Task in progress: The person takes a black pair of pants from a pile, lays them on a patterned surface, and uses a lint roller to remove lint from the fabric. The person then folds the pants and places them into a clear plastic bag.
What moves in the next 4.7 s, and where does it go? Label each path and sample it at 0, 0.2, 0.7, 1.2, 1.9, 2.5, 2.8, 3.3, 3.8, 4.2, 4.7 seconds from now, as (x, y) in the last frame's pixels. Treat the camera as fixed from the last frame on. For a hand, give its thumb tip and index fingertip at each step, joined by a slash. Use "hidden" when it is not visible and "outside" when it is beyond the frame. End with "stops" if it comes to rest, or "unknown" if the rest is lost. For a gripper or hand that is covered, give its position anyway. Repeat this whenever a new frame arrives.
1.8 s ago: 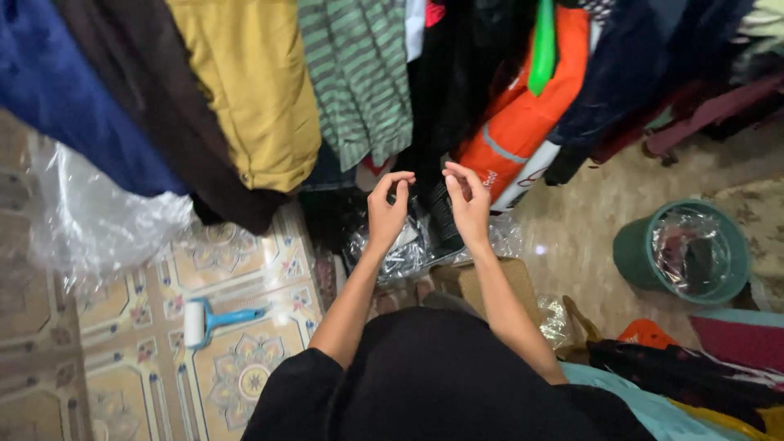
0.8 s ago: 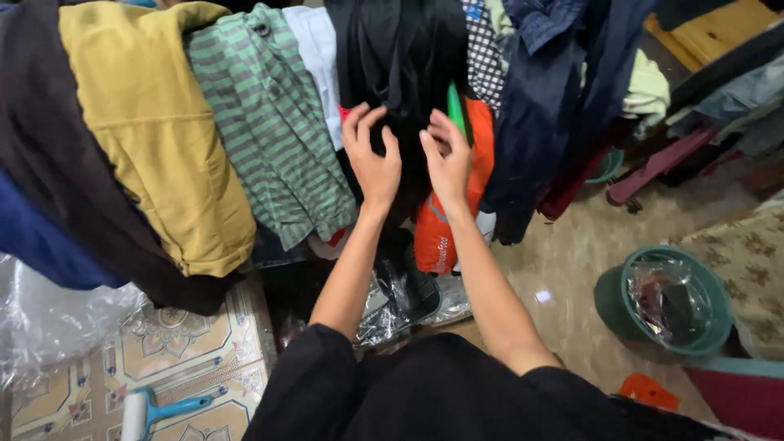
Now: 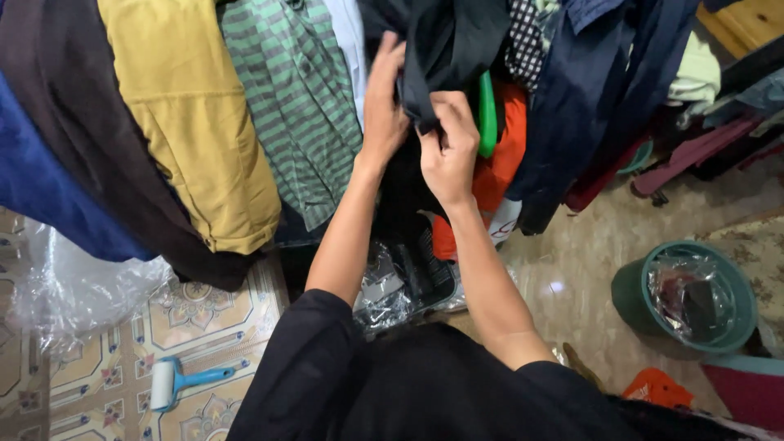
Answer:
black pants with red piping: (435, 49) (426, 65) (397, 125) (369, 164) (217, 412) outside outside outside outside outside outside
left hand: (414, 81)/(413, 47) (389, 103)/(394, 100) (387, 200)/(361, 158) (321, 253)/(293, 239) outside outside outside outside outside outside outside
right hand: (428, 120)/(419, 115) (425, 118)/(461, 79) (396, 191)/(382, 181) (357, 240)/(332, 206) outside/(175, 430) outside outside (184, 407)/(161, 412) (93, 415)/(67, 432) outside outside

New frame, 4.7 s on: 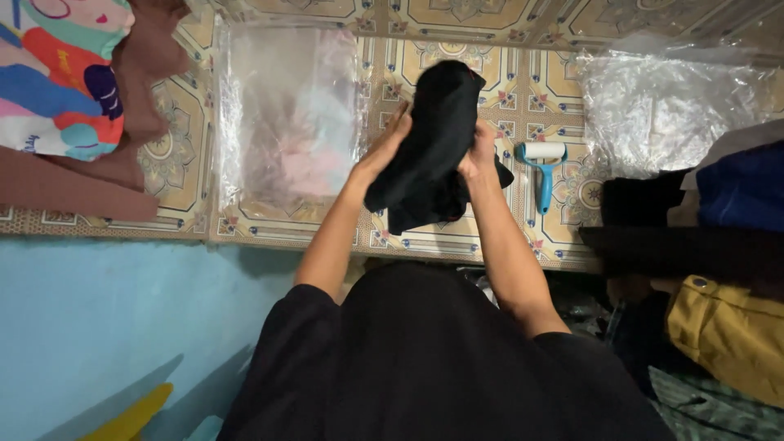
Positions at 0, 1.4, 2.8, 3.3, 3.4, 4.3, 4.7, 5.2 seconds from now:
black pants with red piping: (435, 147) (422, 158) (381, 156) (399, 157) (395, 161) (380, 155) stops
blue and white lint roller: (543, 165) (543, 165) (543, 165) (543, 165) (543, 165) (548, 155) (517, 163) (518, 125)
left hand: (405, 115)/(406, 99) (389, 99)/(374, 71) (286, 103)/(283, 120) (408, 168)/(404, 149) (395, 174)/(389, 148) (427, 157)/(429, 130) (438, 173)/(442, 148) (429, 170)/(429, 151)
right hand: (463, 117)/(459, 113) (466, 125)/(474, 130) (491, 138)/(488, 125) (478, 174)/(481, 165) (494, 173)/(498, 165) (528, 175)/(556, 156) (514, 179)/(518, 166) (514, 154)/(525, 121)

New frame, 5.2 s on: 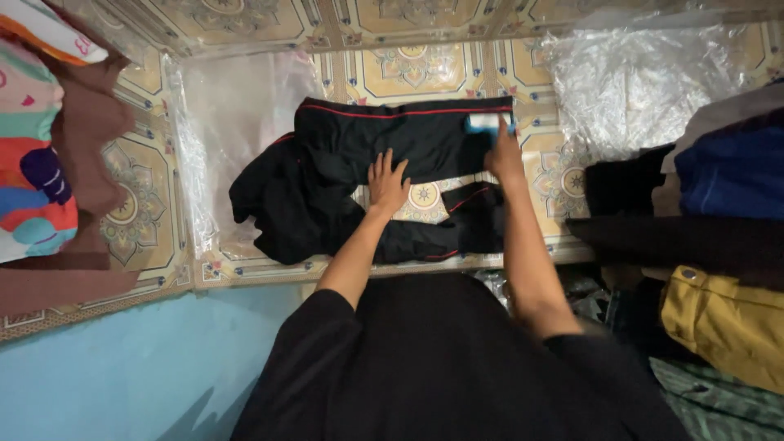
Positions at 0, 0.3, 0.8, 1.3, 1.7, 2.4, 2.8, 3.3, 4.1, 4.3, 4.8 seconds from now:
blue and white lint roller: (492, 126) (467, 139) (442, 130) (428, 129) (452, 133) (413, 131) (422, 138) (478, 122) (421, 142) (402, 117) (452, 128)
left hand: (409, 180)/(407, 160) (405, 188)/(407, 164) (396, 185)/(399, 165) (397, 187)/(401, 165) (393, 174)/(388, 160) (389, 183)/(391, 164) (382, 179)/(383, 160) (367, 170)/(362, 158) (327, 151)/(328, 143) (318, 148)/(317, 129) (328, 106)/(322, 101)
right hand: (493, 153)/(499, 118) (469, 147)/(475, 139) (444, 144)/(448, 127) (434, 147)/(435, 125) (467, 172)/(461, 139) (428, 158)/(418, 133) (436, 162)/(427, 140) (495, 155)/(491, 129) (430, 153)/(422, 140) (419, 156)/(409, 121) (475, 160)/(462, 130)

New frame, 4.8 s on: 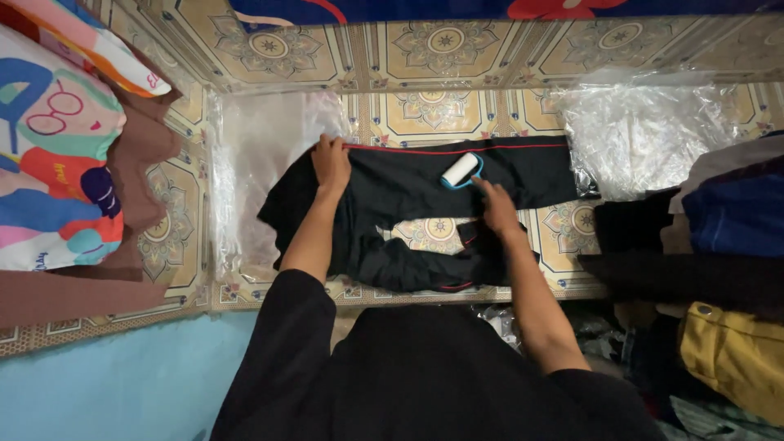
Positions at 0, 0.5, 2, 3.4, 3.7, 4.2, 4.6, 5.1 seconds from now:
black pants with red piping: (380, 206) (375, 201) (369, 216) (369, 223) (374, 213) (389, 212) (376, 193) (375, 189)
blue and white lint roller: (464, 173) (413, 168) (342, 191) (311, 182) (417, 187) (393, 178) (474, 176) (454, 167)
left hand: (348, 149)/(343, 144) (376, 207)/(365, 183) (355, 231)/(350, 226) (341, 244)/(345, 226) (343, 241)/(348, 223) (390, 227)/(389, 207) (371, 200)/(354, 178) (396, 197)/(391, 176)
right hand: (486, 203)/(473, 175) (425, 186)/(424, 168) (370, 203)/(354, 185) (338, 189)/(323, 175) (446, 193)/(430, 179) (415, 202)/(412, 184) (486, 208)/(492, 194) (475, 195)/(476, 176)

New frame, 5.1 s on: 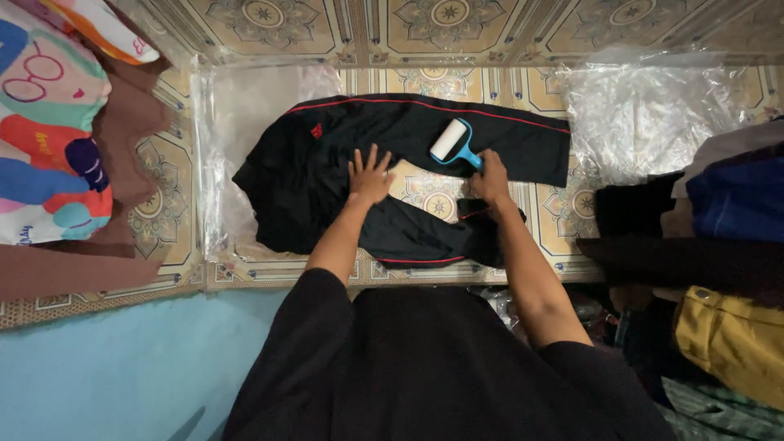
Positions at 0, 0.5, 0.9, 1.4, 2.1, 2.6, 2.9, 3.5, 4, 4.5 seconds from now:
black pants with red piping: (374, 165) (372, 162) (374, 161) (373, 162) (386, 164) stops
blue and white lint roller: (454, 145) (463, 192) (450, 176) (456, 188) (518, 132) (481, 171) (496, 161) (522, 148) (482, 151) (433, 162)
left hand: (395, 174)/(390, 153) (394, 200)/(398, 195) (387, 157)/(385, 169) (359, 148)/(357, 165) (368, 146)/(359, 134) (401, 223)/(400, 185) (392, 212)/(391, 176) (410, 217)/(409, 186) stops
right hand: (476, 173)/(478, 154) (485, 216)/(489, 201) (447, 228)/(471, 196) (458, 239)/(474, 207) (513, 151)/(530, 144) (481, 194)/(498, 183) (504, 187)/(515, 177) (525, 168)/(527, 151) (489, 172)/(486, 154) (441, 188)/(437, 168)

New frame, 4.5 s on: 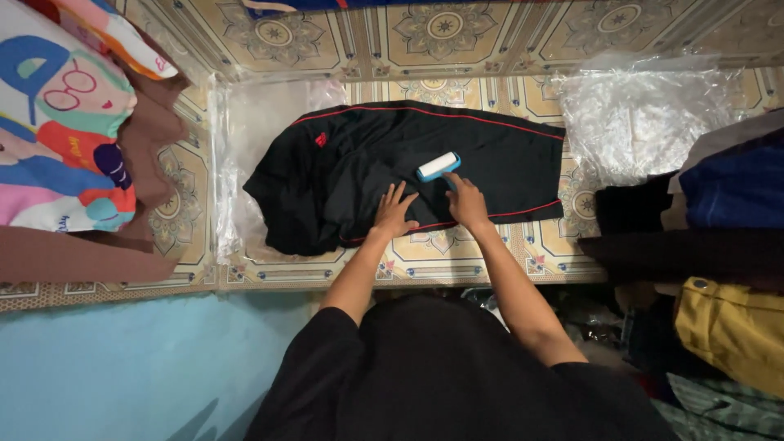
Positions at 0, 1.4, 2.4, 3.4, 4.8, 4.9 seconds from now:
blue and white lint roller: (440, 169) (476, 211) (437, 199) (395, 181) (442, 191) (435, 198)
left hand: (418, 224)/(417, 194) (399, 215)/(386, 184) (383, 210)/(380, 192) (368, 209)/(363, 190) (365, 196)/(356, 178) (362, 192)/(358, 179)
right hand: (449, 193)/(444, 174) (491, 227)/(488, 204) (447, 207)/(445, 195) (405, 202)/(403, 182) (472, 201)/(457, 185) (465, 199)/(448, 191)

